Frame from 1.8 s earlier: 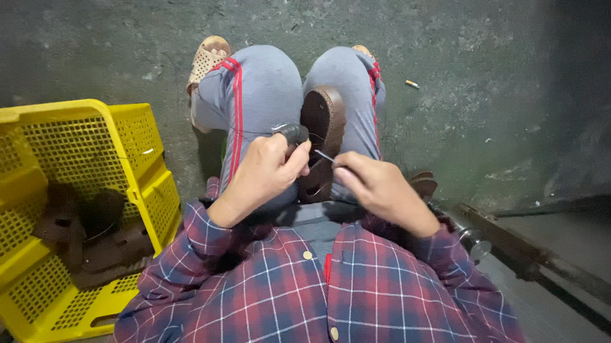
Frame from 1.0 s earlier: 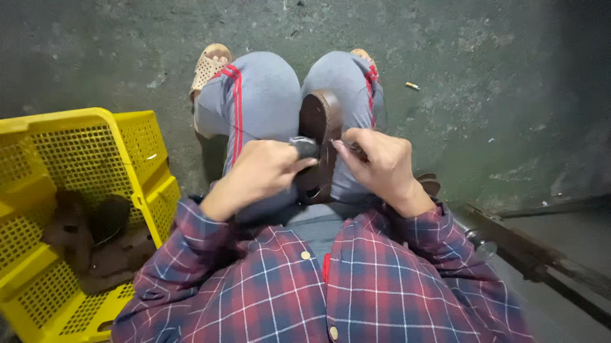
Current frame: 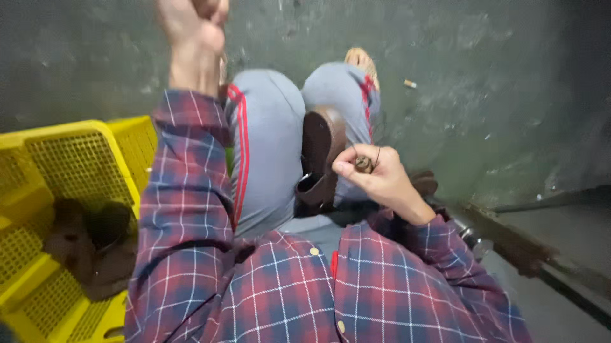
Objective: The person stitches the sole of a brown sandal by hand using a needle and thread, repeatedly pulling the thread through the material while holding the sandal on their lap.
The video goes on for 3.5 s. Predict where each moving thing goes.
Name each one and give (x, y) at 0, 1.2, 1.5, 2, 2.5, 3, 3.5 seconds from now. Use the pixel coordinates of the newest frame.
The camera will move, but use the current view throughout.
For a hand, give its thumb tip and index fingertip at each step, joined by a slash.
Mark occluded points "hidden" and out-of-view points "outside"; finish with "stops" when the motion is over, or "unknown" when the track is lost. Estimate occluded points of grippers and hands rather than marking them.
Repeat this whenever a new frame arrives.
brown sandal: (320, 160) (320, 160) (320, 160) (317, 134) (330, 183) (323, 194) (350, 184)
stitching awl: (363, 164) (460, 128) (406, 112) (339, 117) (361, 162) (359, 160) (387, 147)
left hand: outside (181, 87)/(188, 102) (64, 80)/(84, 100) (283, 122)/(277, 115) (315, 193)/(308, 168) (319, 194)/(310, 178) (336, 185)/(335, 169)
right hand: (337, 168)/(340, 172) (470, 100)/(465, 82) (408, 83)/(408, 78) (315, 125)/(320, 110) (342, 159)/(339, 145) (339, 168)/(337, 142) (370, 153)/(368, 125)

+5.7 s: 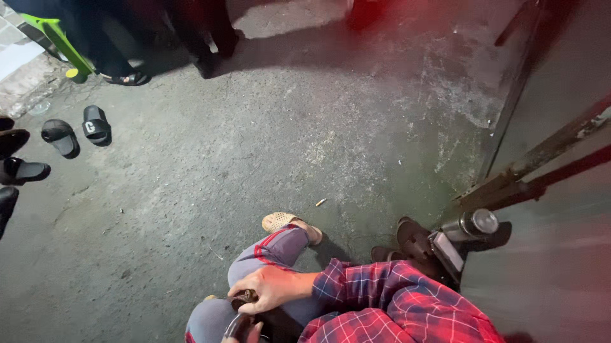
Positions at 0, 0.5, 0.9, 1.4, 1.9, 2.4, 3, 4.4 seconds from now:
brown sandal: (267, 324) (265, 315) (272, 324) outside (270, 327) (263, 324) (261, 324) (259, 313)
stitching awl: (248, 296) (248, 301) (247, 306) (246, 308) (263, 306) (282, 304) (282, 303) (276, 295)
right hand: (243, 310)/(231, 296) (246, 312)/(233, 300) (247, 317)/(232, 307) (240, 323)/(230, 307) (248, 297)/(231, 286) (287, 305)/(269, 310) (290, 305)/(268, 308) (284, 302)/(264, 301)

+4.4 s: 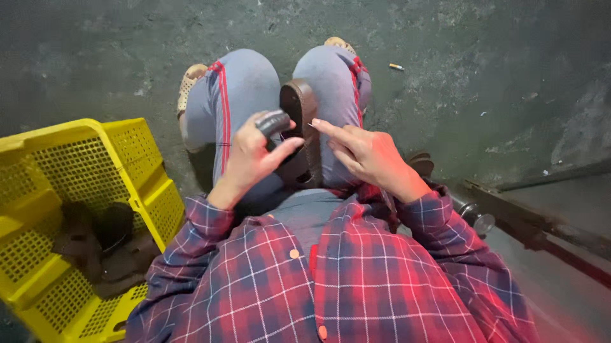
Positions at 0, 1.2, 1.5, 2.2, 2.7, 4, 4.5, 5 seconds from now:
brown sandal: (302, 131) (300, 138) (298, 138) (296, 145) stops
stitching awl: (332, 133) (344, 134) (342, 130) (333, 135) (332, 133) (332, 153) (311, 151) (322, 163)
black thread: hidden (293, 138) (293, 138) (292, 150) (296, 132) hidden hidden hidden
left hand: (297, 138)/(291, 124) (312, 106)/(309, 82) (314, 107)/(299, 87) (288, 157)/(290, 145) (290, 137)/(294, 126) (285, 126)/(278, 137) unknown
right hand: (334, 147)/(316, 126) (356, 145)/(315, 124) (344, 141)/(314, 125) (329, 142)/(309, 132) (330, 143)/(309, 131) (314, 156)/(310, 152) (305, 162)/(296, 148) (310, 174)/(305, 160)

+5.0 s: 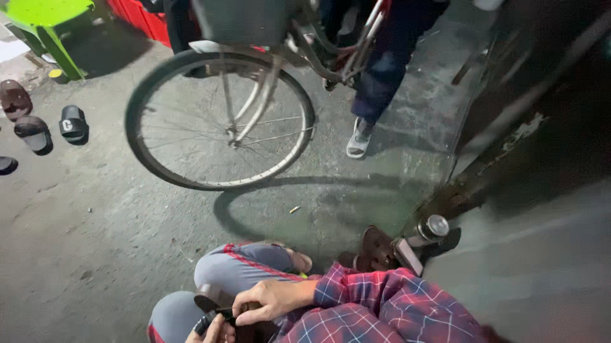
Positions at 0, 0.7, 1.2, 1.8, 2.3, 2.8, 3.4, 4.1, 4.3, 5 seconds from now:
stitching awl: (246, 308) (249, 300) (250, 303) (253, 297) (249, 301) (248, 293) (248, 296) (245, 300) (246, 304) (252, 280)
left hand: (220, 315)/(230, 331) (213, 314)/(222, 328) stops
right hand: (241, 322)/(236, 317) (245, 310)/(238, 310) (246, 313)/(237, 311) (248, 307)/(241, 307) (245, 309)/(235, 311) (246, 302)/(228, 291) (245, 307)/(227, 297) (250, 307)/(231, 300) (252, 308)/(232, 304) (248, 291)/(229, 284)

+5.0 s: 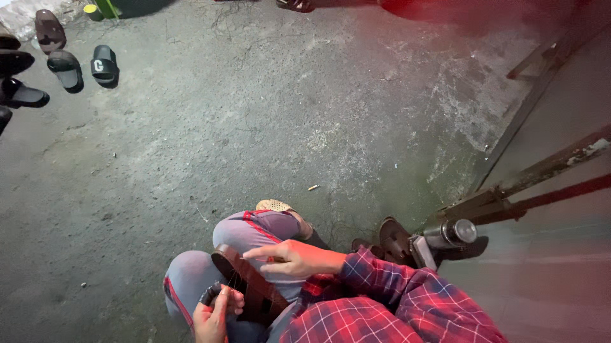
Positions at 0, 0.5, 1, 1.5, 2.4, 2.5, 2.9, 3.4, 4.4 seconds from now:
stitching awl: (268, 258) (265, 266) (264, 271) (263, 272) (258, 275) (257, 276) (256, 265) (255, 252) (255, 249)
black thread: (235, 283) (234, 282) (235, 284) (235, 285) (244, 281) (245, 282) (240, 279) (252, 277) (217, 257)
left hand: (225, 288)/(231, 291) (225, 289)/(234, 293) (226, 290)/(235, 295) (227, 291)/(234, 292) (231, 288)/(236, 290) (232, 286)/(238, 289) (219, 285)/(227, 283) (238, 276)/(232, 279) (165, 231)/(176, 234)
right hand: (263, 269)/(244, 258) (261, 276)/(246, 269) (261, 281)/(247, 271) (260, 283)/(246, 273) (266, 282)/(250, 275) (266, 282)/(252, 275) (282, 185)/(271, 188) (249, 266)/(238, 246) (242, 266)/(246, 269)

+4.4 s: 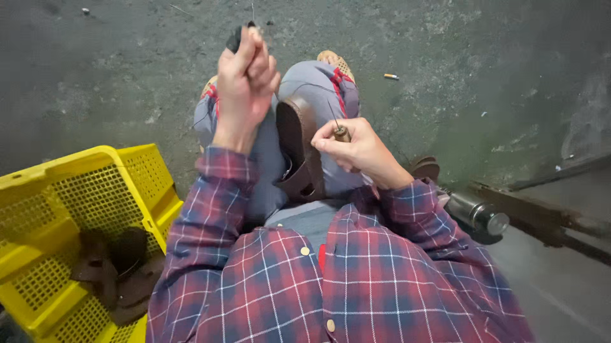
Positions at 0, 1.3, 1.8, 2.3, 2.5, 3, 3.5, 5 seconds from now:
brown sandal: (300, 151) (300, 151) (302, 148) (301, 149) (302, 147) (303, 147) (301, 147) (289, 144)
stitching awl: (341, 133) (355, 134) (333, 139) (331, 138) (331, 135) (346, 135) (334, 128) hidden
black thread: (284, 107) hidden (296, 135) (296, 135) (296, 135) (296, 135) (296, 135) hidden
right hand: (315, 142)/(316, 148) (344, 136)/(343, 98) (335, 149)/(317, 128) (337, 147)/(314, 128) (338, 146)/(313, 127) (353, 146)/(320, 124) (335, 138)/(312, 125) (362, 134)/(328, 122)

